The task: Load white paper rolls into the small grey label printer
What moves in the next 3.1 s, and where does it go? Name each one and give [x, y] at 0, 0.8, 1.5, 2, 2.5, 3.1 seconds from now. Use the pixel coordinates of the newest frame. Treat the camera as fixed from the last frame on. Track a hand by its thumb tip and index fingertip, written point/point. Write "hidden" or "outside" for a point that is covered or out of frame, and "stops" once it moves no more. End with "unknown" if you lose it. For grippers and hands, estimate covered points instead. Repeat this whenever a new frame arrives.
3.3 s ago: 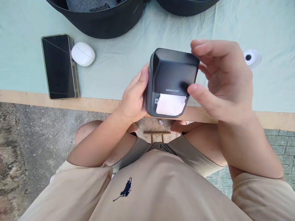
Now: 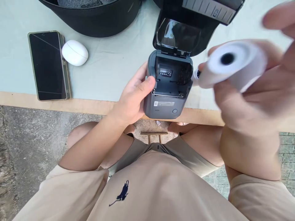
white paper roll with narrow black core: [229, 64] [171, 77] [164, 83] [167, 85] [168, 88] hidden
left hand: [155, 72]/[169, 63] [155, 74]/[166, 60] [164, 95]/[161, 69] [164, 101]/[159, 60] [162, 117]/[141, 40] [156, 83]/[163, 69]

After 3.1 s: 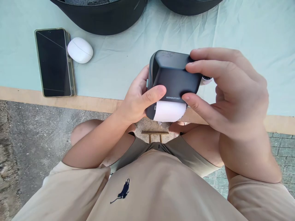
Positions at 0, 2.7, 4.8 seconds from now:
left hand: [163, 81]/[170, 68] [160, 70]/[176, 65] [162, 70]/[175, 62]
right hand: [185, 99]/[184, 71] [290, 39]/[254, 41] unknown

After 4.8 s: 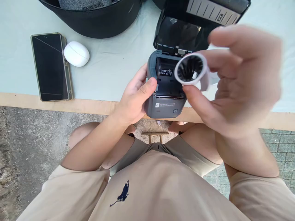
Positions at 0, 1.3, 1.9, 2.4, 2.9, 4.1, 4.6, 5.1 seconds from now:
white paper roll with wide black core: hidden [165, 85] [172, 89] hidden hidden [171, 82] [171, 83] [249, 53]
left hand: [156, 72]/[169, 64] [155, 87]/[161, 67] [163, 108]/[159, 60] [165, 105]/[157, 59] [161, 90]/[163, 73] [154, 73]/[169, 63] [157, 75]/[168, 61] [153, 74]/[168, 65]

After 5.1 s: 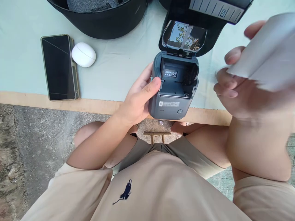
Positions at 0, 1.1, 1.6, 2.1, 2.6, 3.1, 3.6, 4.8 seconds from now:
white paper roll with wide black core: [263, 52] [209, 74] stops
white paper roll with narrow black core: [245, 66] [245, 66] [262, 52] [220, 67] [178, 81] [177, 84] [176, 83] [177, 86]
left hand: [160, 73]/[175, 65] [158, 70]/[176, 65] [161, 70]/[178, 62] [164, 73]/[178, 65] [167, 80]/[173, 60] [164, 71]/[171, 57] [170, 100]/[169, 69] [169, 111]/[161, 53]
right hand: [287, 55]/[239, 29] [224, 75]/[259, 36] [252, 59]/[275, 32] unknown

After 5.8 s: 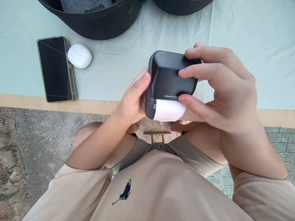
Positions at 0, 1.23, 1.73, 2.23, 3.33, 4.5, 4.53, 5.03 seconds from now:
white paper roll with wide black core: [203, 76] [203, 76] [203, 76] [203, 76] [203, 76] [228, 63] [229, 63] [177, 76]
white paper roll with narrow black core: hidden [173, 81] [177, 84] [260, 44] [227, 66] stops
left hand: [151, 72]/[168, 70] [154, 70]/[171, 67] [160, 71]/[172, 69] [157, 72]/[174, 69] [152, 68]/[168, 73] [154, 69]/[172, 69] [155, 69]/[172, 69] [160, 74]/[170, 73]
right hand: [183, 96]/[179, 76] [187, 76]/[188, 72] [182, 89]/[176, 76] [255, 42]/[239, 47] [203, 88]/[212, 64] unknown

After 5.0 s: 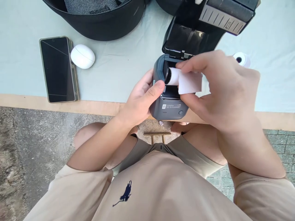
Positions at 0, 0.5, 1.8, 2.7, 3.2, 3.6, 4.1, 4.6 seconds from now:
white paper roll with wide black core: [181, 78] [177, 79] [178, 89] hidden hidden [180, 85] [177, 84] [261, 53]
left hand: [165, 77]/[174, 75] [164, 75]/[174, 71] [171, 103]/[169, 74] [154, 71]/[171, 71] [152, 70]/[170, 67] [162, 75]/[175, 64] [163, 76]/[174, 60] [159, 75]/[171, 60]
right hand: [186, 85]/[177, 74] [187, 88]/[179, 82] unknown

